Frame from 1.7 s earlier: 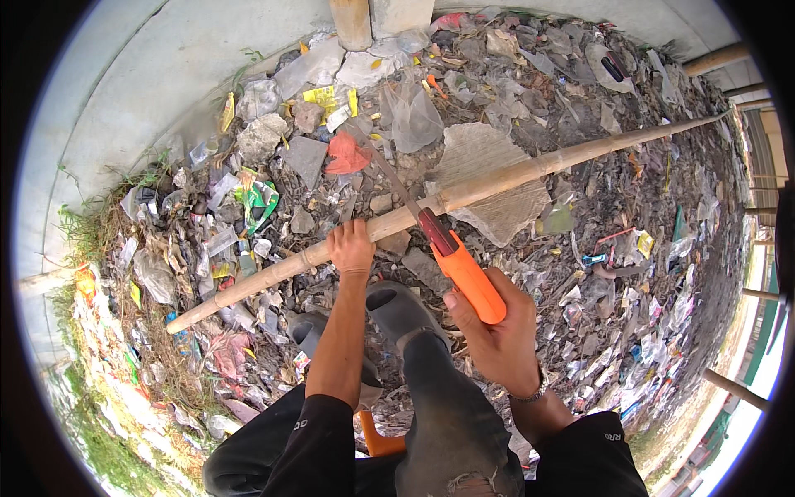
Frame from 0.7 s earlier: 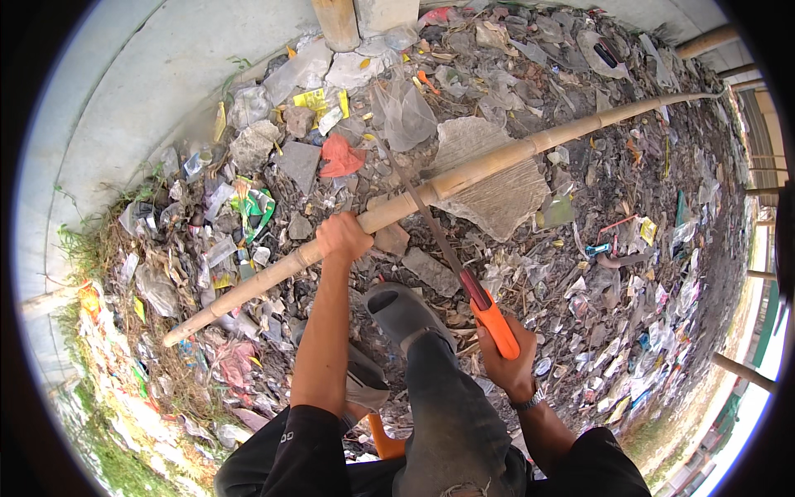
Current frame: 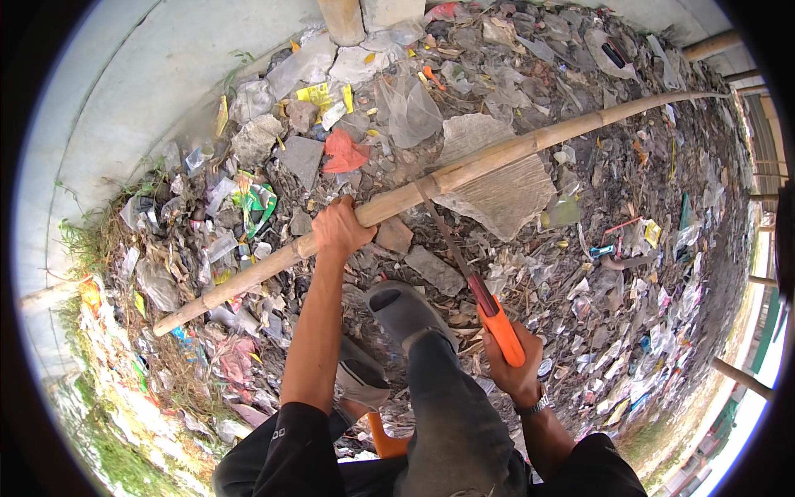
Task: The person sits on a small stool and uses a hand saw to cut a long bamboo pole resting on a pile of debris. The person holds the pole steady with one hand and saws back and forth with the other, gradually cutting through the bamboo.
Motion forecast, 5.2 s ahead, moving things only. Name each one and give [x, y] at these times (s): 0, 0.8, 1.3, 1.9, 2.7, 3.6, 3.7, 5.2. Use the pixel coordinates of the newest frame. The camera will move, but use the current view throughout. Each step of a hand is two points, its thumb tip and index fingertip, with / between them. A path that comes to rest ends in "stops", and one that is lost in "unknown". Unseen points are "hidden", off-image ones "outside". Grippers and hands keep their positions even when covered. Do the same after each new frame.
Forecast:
hand saw with orange handle: [465, 268] [458, 277] [452, 267] [465, 294] [429, 217] [483, 331] [483, 331] [440, 216]
left hand: [370, 225]/[352, 209] [367, 225]/[355, 220] [361, 230]/[354, 222] [360, 224]/[354, 217] [361, 221]/[357, 217] [367, 219]/[354, 213] [366, 219]/[354, 215] [370, 238]/[363, 230]
right hand: [484, 335]/[496, 337] [479, 347]/[492, 348] [469, 332]/[481, 335] [481, 356]/[488, 356] [454, 287]/[459, 289] [492, 385]/[497, 386] [496, 387]/[501, 389] [472, 282]/[478, 288]

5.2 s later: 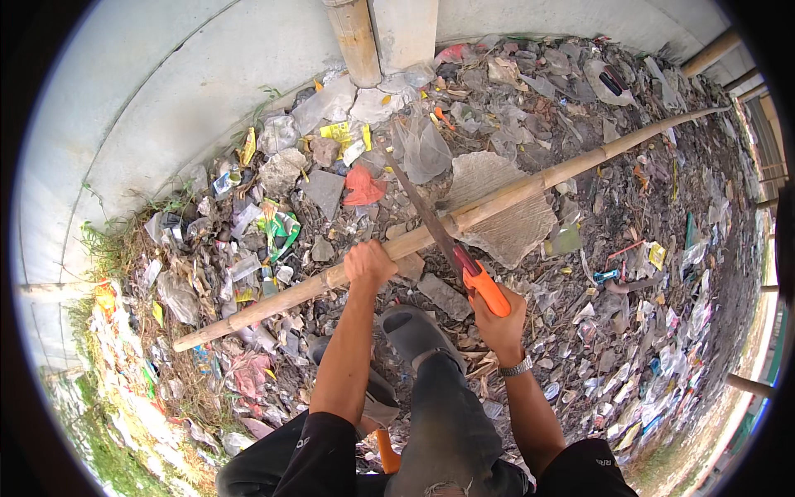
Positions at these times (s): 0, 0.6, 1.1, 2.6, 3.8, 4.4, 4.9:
hand saw with orange handle: [447, 245] [459, 281] [482, 328] [490, 353] [452, 277] [454, 271] [440, 249]
right hand: [476, 303]/[482, 309] [478, 339]/[483, 343] [495, 384]/[498, 385] [498, 409]/[502, 398] [463, 333]/[469, 332] [473, 325]/[475, 322] [453, 306]/[463, 303]

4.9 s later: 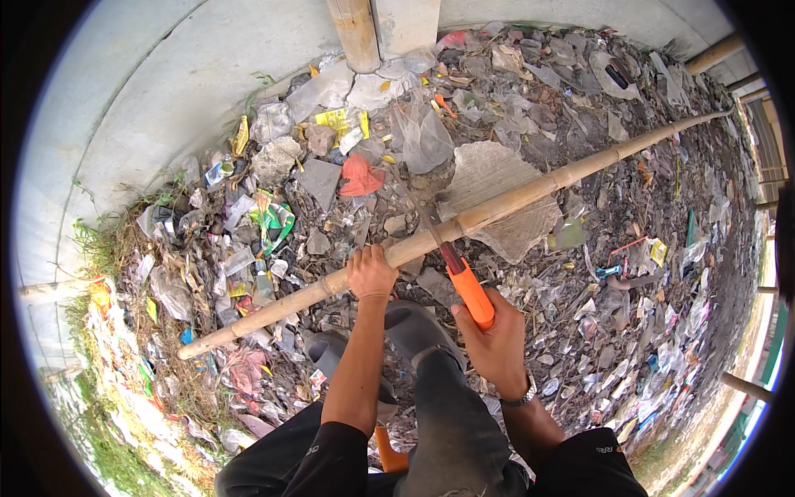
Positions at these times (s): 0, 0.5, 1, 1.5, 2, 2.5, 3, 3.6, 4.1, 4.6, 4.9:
hand saw with orange handle: [443, 246] [451, 270] [442, 251] [475, 275] [487, 338] [448, 250] [437, 236] [463, 298] [469, 281] [474, 278] [479, 280]
long bamboo pole: [452, 229] [450, 226] [444, 212] [448, 218] [447, 218] [451, 220] [448, 225] [452, 233] [453, 233] [445, 205] [443, 219]
left hand: [385, 257]/[379, 253] [387, 259]/[377, 252] [379, 253]/[367, 242] [378, 251]/[373, 245] [377, 252]/[374, 245] [386, 259]/[378, 251] [383, 260]/[374, 246] [397, 269]/[381, 249] [382, 266]/[374, 254] [379, 248]/[365, 232] [378, 251]/[365, 239]
right hand: [457, 307]/[468, 303] [464, 331]/[472, 331] [456, 311]/[459, 303] [488, 340]/[491, 336] [497, 392]/[503, 394] [471, 306]/[472, 303] [457, 289]/[472, 286] [471, 349]/[476, 336] [494, 363]/[504, 351] [495, 351]/[503, 344] [497, 349]/[505, 347]

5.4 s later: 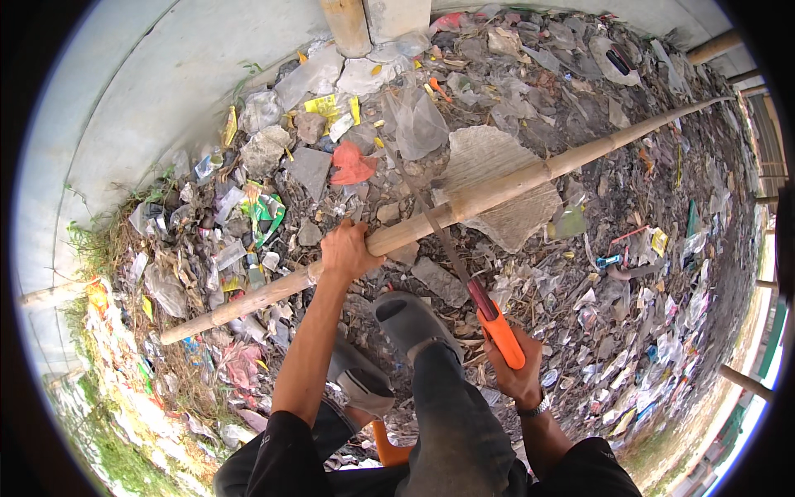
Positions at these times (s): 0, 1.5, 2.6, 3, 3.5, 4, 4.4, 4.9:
hand saw with orange handle: [463, 276] [459, 295] [473, 309] [468, 295] [463, 297] [480, 335] [480, 340] [458, 272]
long bamboo pole: [446, 214] [446, 212] [456, 230] [453, 218] [448, 211] stops
left hand: [376, 254]/[363, 236] [374, 250]/[365, 238] [385, 276]/[382, 261] [378, 261]/[375, 248] [377, 254]/[373, 239] stops
right hand: [486, 345]/[494, 342] [471, 362]/[478, 360] [483, 374]/[489, 369] [481, 368]/[486, 358] [476, 366]/[482, 361] [492, 402]/[499, 399] [492, 405]/[500, 405] [479, 338]/[480, 335]

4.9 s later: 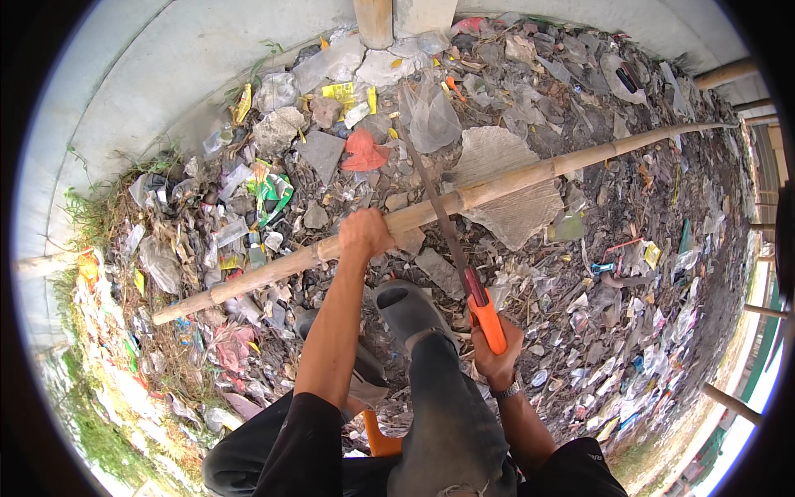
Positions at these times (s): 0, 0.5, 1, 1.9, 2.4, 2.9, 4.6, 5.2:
hand saw with orange handle: [462, 263] [457, 254] [482, 323] [461, 241] [495, 235] [474, 290] [456, 259] [476, 333]
right hand: [479, 329]/[479, 326] [476, 324]/[482, 324] [494, 385]/[500, 386] [485, 310]/[495, 303] [501, 328]/[507, 313] [486, 356]/[489, 357] [465, 325]/[469, 331] [483, 379]/[480, 375]

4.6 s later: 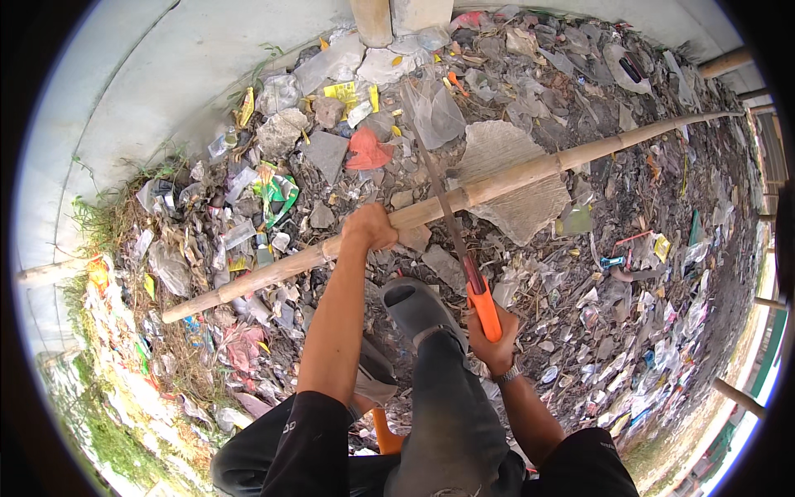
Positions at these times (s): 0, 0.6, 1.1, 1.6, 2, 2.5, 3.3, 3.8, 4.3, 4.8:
hand saw with orange handle: [463, 255] [484, 330] [481, 315] [474, 288] [480, 322] [482, 333] [476, 324] [475, 316] [461, 245] [450, 251]
right hand: [473, 322]/[477, 328] [490, 377]/[488, 372] [493, 375]/[489, 364] [488, 343]/[485, 330] [488, 376]/[486, 359] [484, 381]/[483, 374] [486, 372]/[484, 366] [482, 375]/[479, 371] [472, 310]/[472, 314] [451, 318]/[454, 316]

